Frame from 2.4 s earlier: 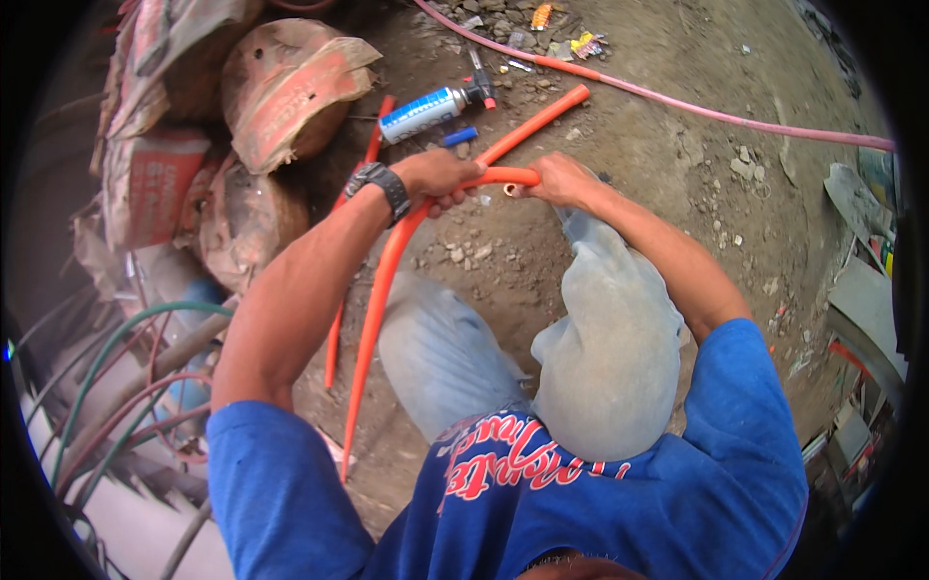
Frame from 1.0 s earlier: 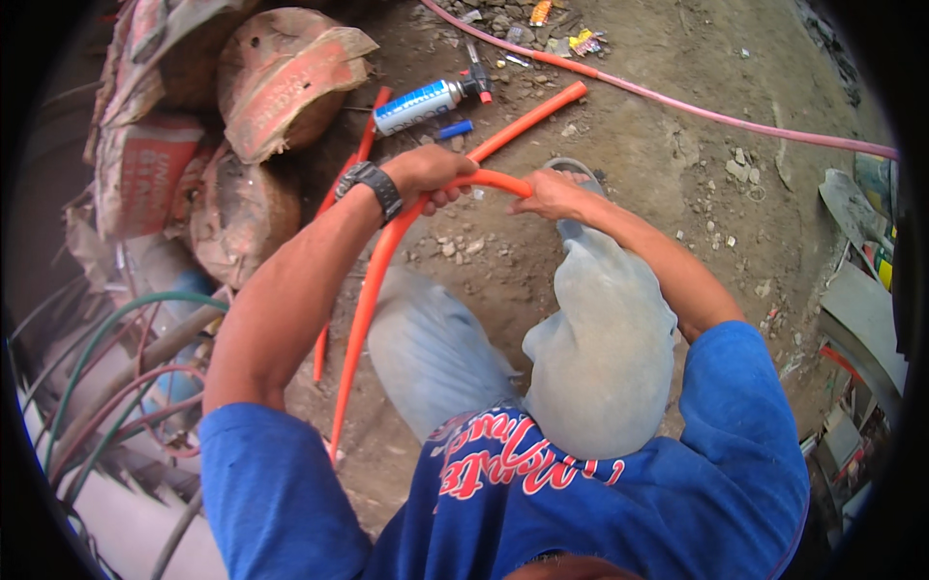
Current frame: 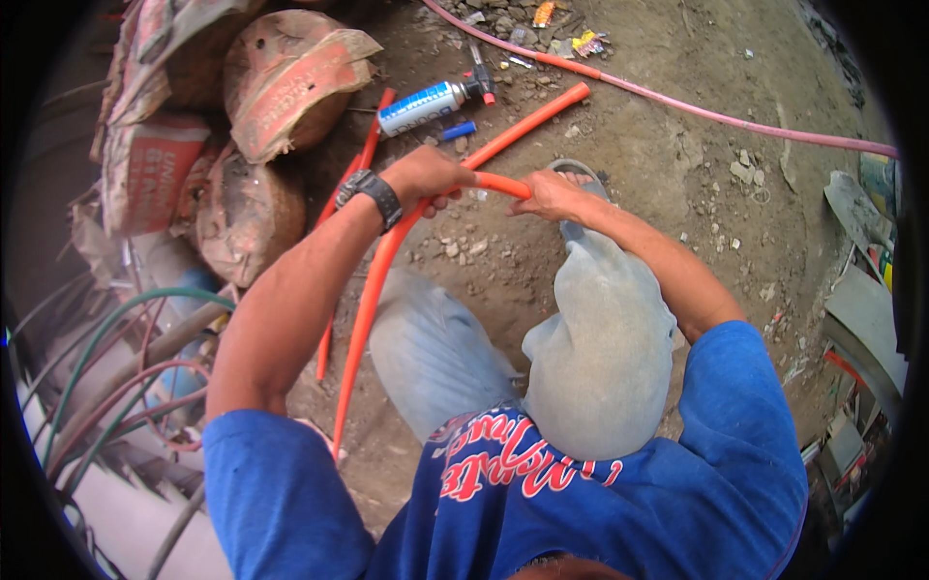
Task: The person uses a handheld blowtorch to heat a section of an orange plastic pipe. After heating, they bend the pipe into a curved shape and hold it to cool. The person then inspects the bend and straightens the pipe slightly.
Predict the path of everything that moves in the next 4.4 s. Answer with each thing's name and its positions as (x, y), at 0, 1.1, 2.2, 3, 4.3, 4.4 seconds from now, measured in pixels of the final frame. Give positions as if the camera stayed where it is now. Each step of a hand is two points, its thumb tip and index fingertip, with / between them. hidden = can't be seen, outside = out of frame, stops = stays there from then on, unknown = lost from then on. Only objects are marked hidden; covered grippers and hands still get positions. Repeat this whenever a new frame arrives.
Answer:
long bent orange plastic pipe: (379, 267) (378, 270) (380, 268) (380, 271) (402, 265) (397, 257)
left hand: (476, 178)/(465, 193) (472, 177)/(457, 192) (472, 176)/(474, 178) (467, 175)/(468, 182) (355, 347)/(363, 364) (347, 340)/(356, 358)
right hand: (508, 217)/(524, 202) (509, 170)/(516, 198) (490, 203)/(491, 176) (516, 212)/(528, 199) (524, 188)/(532, 178) (527, 176)/(538, 168)

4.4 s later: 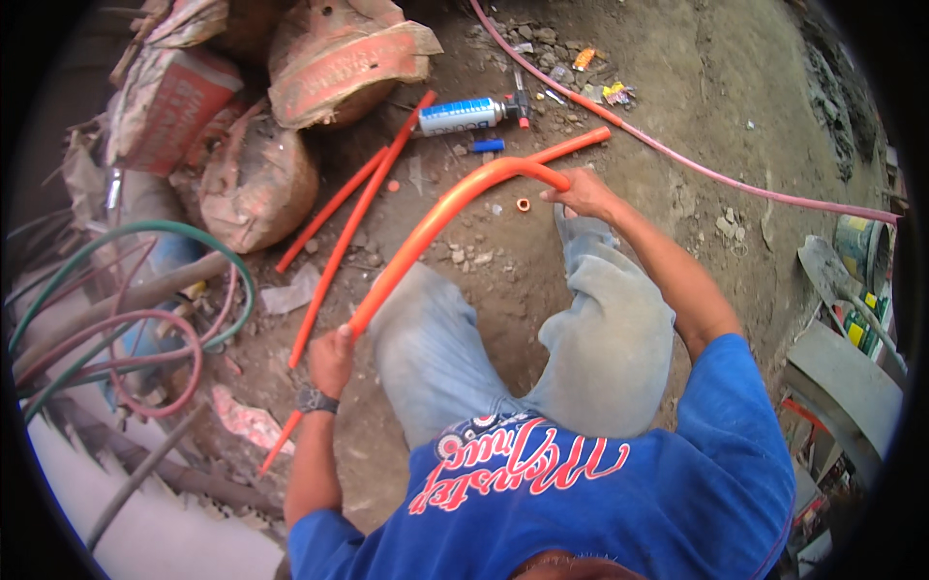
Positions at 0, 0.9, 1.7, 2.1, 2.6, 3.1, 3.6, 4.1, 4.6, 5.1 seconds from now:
long bent orange plastic pipe: (411, 251) (373, 299) hidden outside outside hidden hidden hidden hidden hidden
left hand: (346, 325)/(345, 348) (284, 423)/(310, 468) unknown
right hand: (544, 198)/(553, 193) (605, 215)/(617, 218) unknown

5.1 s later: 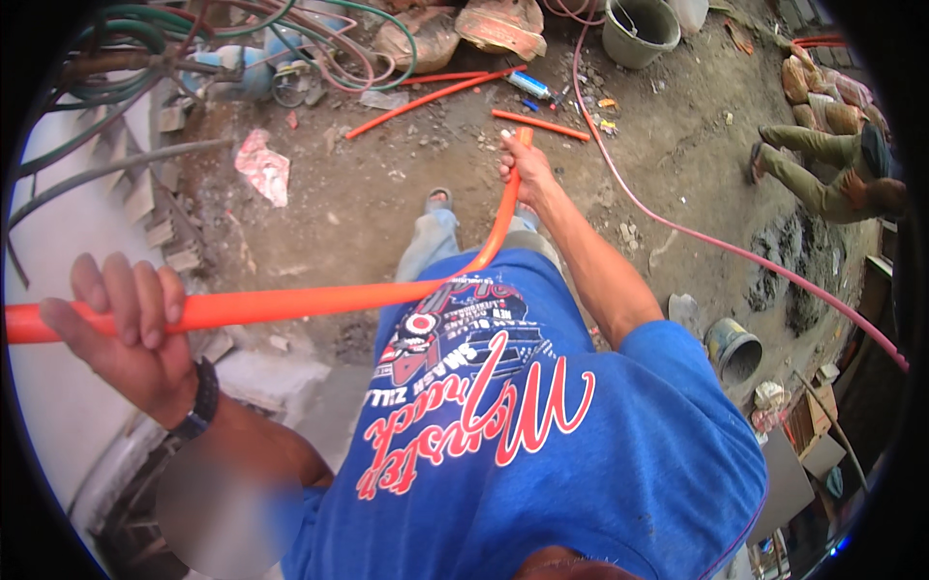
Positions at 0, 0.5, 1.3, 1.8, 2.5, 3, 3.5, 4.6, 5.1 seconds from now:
long bent orange plastic pipe: (348, 297) (351, 297) (273, 266) (261, 251) (266, 230) (255, 244) (270, 287) (294, 281) (305, 288)
right hand: (503, 135)/(504, 148) (514, 139)/(512, 154) (494, 106)/(481, 120) (514, 112)/(474, 126) (494, 114)/(467, 130) (471, 185)/(479, 157) (471, 235)/(485, 211) (500, 218)/(507, 203) (502, 203)/(507, 196)

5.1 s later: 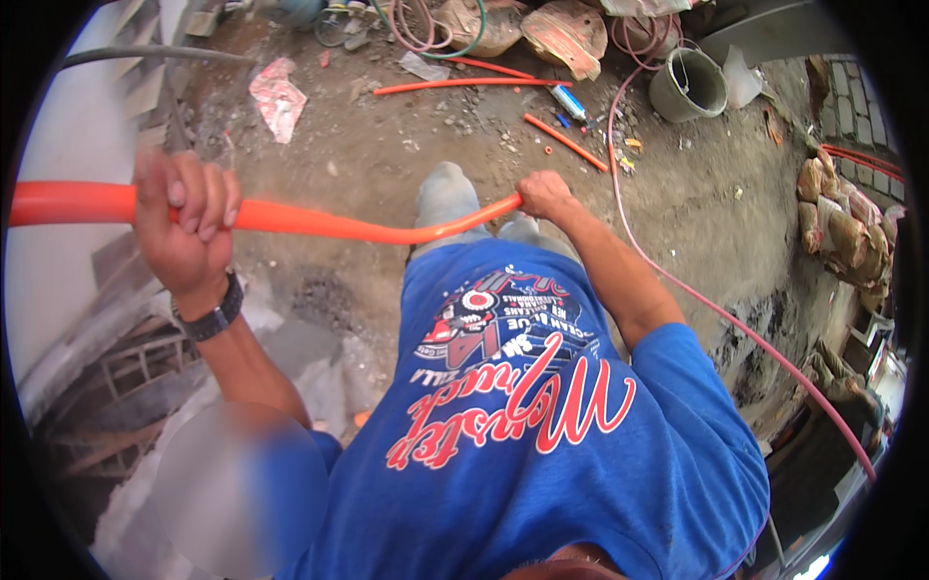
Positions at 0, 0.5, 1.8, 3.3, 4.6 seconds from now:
long bent orange plastic pipe: (322, 225) (323, 220) (308, 215) (297, 204) (179, 237)
right hand: (524, 202)/(530, 197) (517, 207)/(530, 199) (499, 207)/(511, 200) (480, 195)/(499, 185) (486, 196)/(498, 179)

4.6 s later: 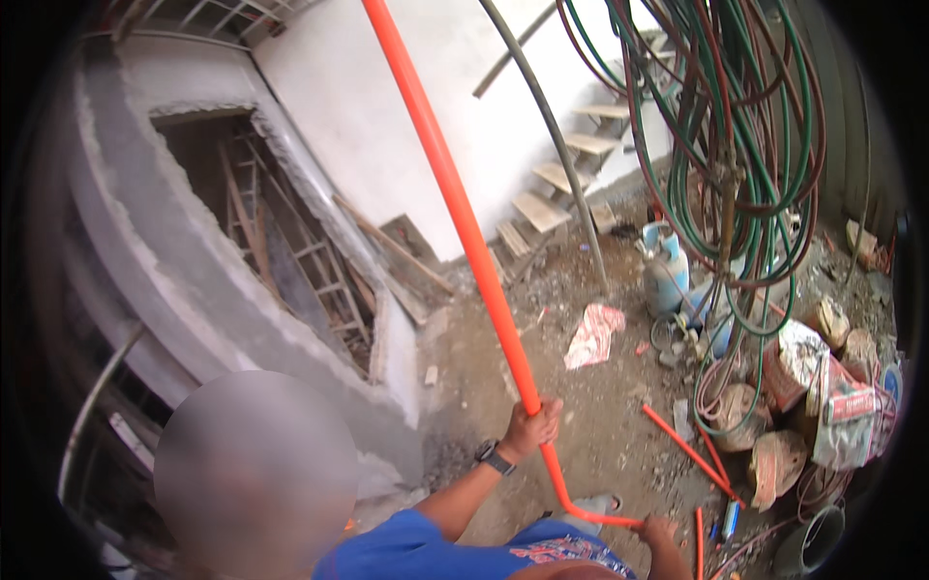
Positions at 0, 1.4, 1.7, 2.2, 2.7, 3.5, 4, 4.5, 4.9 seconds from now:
long bent orange plastic pipe: (508, 333) (448, 458) (573, 444) (695, 439) (754, 456) (803, 516) (785, 536) (771, 544) (771, 539)
left hand: (556, 405)/(549, 420) (498, 458)/(493, 476) (582, 409)/(572, 424) (756, 417)/(730, 422) (833, 439)/(811, 443) unknown
right hand: (629, 531)/(646, 530) (635, 528)/(650, 520) (645, 532)/(661, 532) (658, 558)/(665, 571) (663, 563)/outside (666, 561)/(653, 569) (654, 544)/(646, 556) (662, 539)/(640, 538) (663, 549)/(638, 536)

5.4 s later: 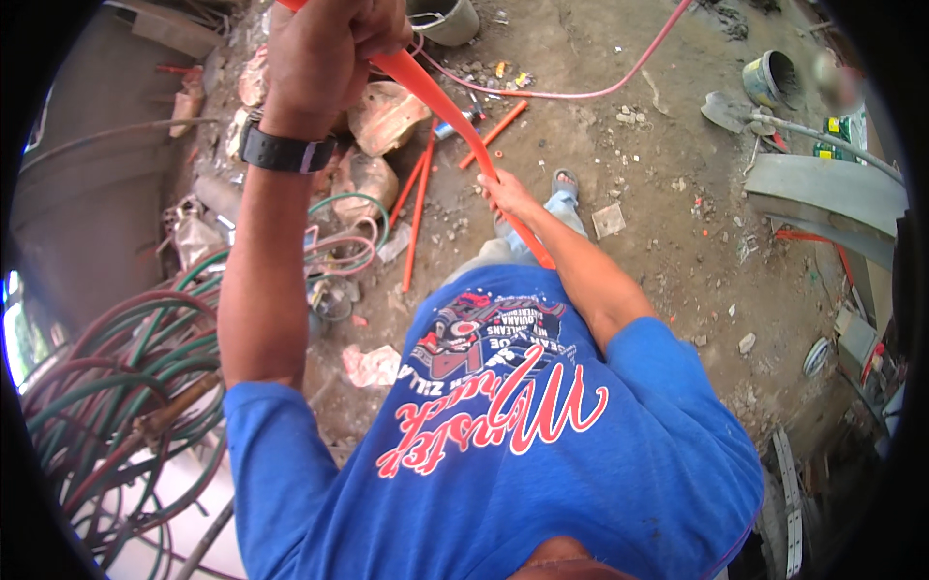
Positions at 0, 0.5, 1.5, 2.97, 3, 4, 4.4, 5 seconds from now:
long bent orange plastic pipe: (438, 101) (455, 111) (442, 110) (441, 127) (439, 128) (440, 115) (431, 117) (389, 120)
left hand: outside/(350, 7) outside outside outside outside outside outside outside/(329, 24)
right hand: (478, 176)/(481, 183) (486, 187)/(492, 187) (482, 205)/(500, 213) (507, 250)/(515, 248) (506, 249)/(515, 247) (482, 213)/(492, 219) (473, 219)/(489, 221) (446, 207)/(456, 199)

